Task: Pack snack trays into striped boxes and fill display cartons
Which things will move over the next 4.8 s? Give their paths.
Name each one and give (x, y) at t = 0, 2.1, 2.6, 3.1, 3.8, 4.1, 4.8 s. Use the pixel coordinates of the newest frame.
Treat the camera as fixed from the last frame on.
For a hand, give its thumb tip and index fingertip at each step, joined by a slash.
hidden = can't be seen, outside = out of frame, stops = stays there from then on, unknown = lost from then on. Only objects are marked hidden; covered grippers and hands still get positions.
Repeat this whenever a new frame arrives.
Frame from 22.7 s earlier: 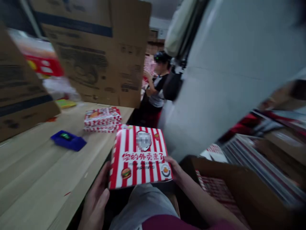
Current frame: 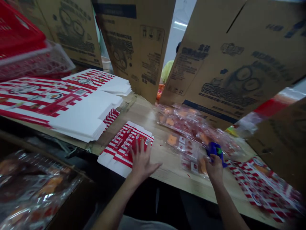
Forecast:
small red striped snack box: (128, 147) (133, 144) (187, 176) (186, 174) (189, 172) (181, 171) (172, 181)
left hand: (159, 163)/(150, 144) (139, 148)/(133, 129) (179, 187)/(184, 155) (175, 185)/(175, 161) (185, 163)/(181, 163) (175, 170)/(173, 173) (164, 157)/(163, 155)

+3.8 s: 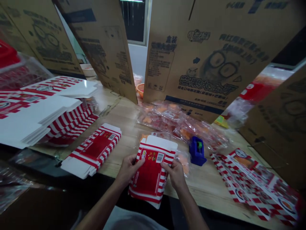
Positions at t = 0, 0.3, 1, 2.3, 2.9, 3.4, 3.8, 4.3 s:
small red striped snack box: (152, 171) (147, 171) (136, 182) (140, 187) (141, 187) (140, 188) (141, 186) (144, 174)
left hand: (146, 162)/(146, 162) (139, 171)/(140, 174) (131, 157)/(132, 156) (134, 162)/(136, 161) (138, 161)/(136, 165) (138, 166)/(140, 162) (139, 163)/(139, 161) (143, 152)/(142, 150)
right hand: (162, 162)/(161, 159) (157, 160)/(157, 157) (153, 160)/(151, 157) (152, 164)/(153, 164) (154, 163)/(156, 167) (154, 167)/(152, 168) (180, 165)/(178, 163) (201, 153)/(200, 156)

